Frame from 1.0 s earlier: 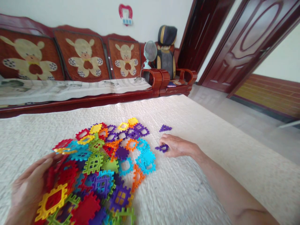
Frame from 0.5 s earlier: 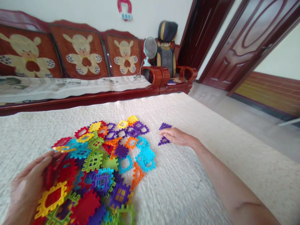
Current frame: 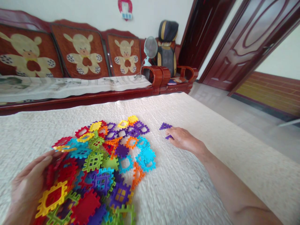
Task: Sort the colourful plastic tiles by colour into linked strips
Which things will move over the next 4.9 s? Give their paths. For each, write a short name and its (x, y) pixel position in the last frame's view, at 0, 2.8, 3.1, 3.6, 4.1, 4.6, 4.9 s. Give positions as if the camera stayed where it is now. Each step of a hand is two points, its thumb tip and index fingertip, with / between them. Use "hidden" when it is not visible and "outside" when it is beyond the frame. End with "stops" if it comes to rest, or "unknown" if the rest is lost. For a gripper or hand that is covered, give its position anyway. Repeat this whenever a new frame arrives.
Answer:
purple triangle tile: (169, 137) (162, 108) (162, 108) (164, 107) stops
right hand: (170, 138)/(167, 139) (164, 111)/(160, 109) (164, 111)/(160, 109) (166, 109)/(161, 107) (140, 127)/(141, 124) (143, 123)/(143, 124) (142, 123)/(143, 126)

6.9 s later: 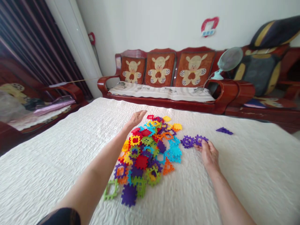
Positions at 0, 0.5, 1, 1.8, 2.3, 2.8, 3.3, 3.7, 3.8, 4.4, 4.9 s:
purple square window tile: (201, 141) (200, 141) (200, 141) (213, 148) (209, 148) (221, 144) (221, 146) (219, 145) stops
purple square window tile: (188, 142) (187, 143) (188, 142) (204, 138) (200, 141) (202, 144) stops
right hand: (202, 140)/(199, 142) (201, 140)/(199, 142) (201, 140)/(199, 142) (219, 151)/(215, 142) (205, 151)/(201, 143) (217, 145)/(217, 137) (218, 148)/(219, 141) (216, 146)/(219, 141) stops

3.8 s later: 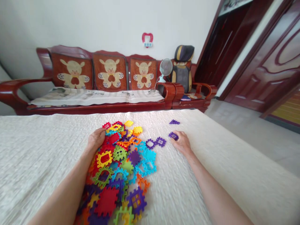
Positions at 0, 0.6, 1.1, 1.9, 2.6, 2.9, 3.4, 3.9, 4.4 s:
purple square window tile: (173, 136) (174, 136) (174, 136) (176, 125) stops
left hand: (104, 131)/(107, 128) (99, 139)/(102, 137) (101, 135)/(104, 133) (106, 136)/(106, 135) (107, 136)/(106, 135) (107, 136)/(106, 135) (107, 135)/(109, 133) (108, 137)/(110, 135) (108, 137)/(111, 135)
right hand: (172, 138)/(173, 132) (172, 137)/(173, 133) (172, 137)/(173, 132) (175, 128)/(176, 123) (175, 125)/(178, 122) (174, 125)/(179, 120) (162, 139)/(163, 136) (165, 137)/(165, 137) (166, 138)/(167, 138)

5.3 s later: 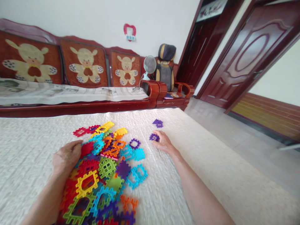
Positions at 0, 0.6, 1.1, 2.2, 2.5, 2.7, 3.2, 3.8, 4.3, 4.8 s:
purple square window tile: (154, 137) (160, 126) (159, 126) (159, 126) (159, 126) hidden hidden hidden hidden hidden
purple open frame tile: (135, 144) (135, 144) (134, 144) (144, 139) (148, 135) (159, 128) (160, 126) (159, 124) stops
left hand: (79, 145)/(82, 142) (79, 144)/(82, 142) (79, 144)/(83, 142) (85, 141)/(89, 138) stops
right hand: (153, 142)/(152, 132) (161, 130)/(157, 122) (136, 142)/(135, 137) (145, 145)/(142, 133) (151, 139)/(145, 130) (161, 132)/(156, 123) (160, 130)/(160, 121) (157, 127)/(162, 121) (157, 126)/(163, 119) (157, 129)/(159, 122)

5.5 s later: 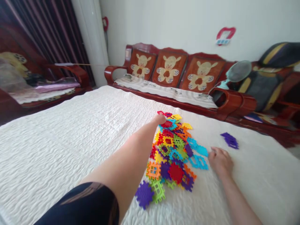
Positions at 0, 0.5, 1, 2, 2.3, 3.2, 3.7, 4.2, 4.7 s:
purple plastic tile: hidden hidden hidden (178, 118) (204, 141) (209, 155) (207, 154) stops
yellow open frame tile: hidden hidden (169, 122) (169, 122) (169, 122) (169, 122) (165, 122) (162, 121) (158, 121)

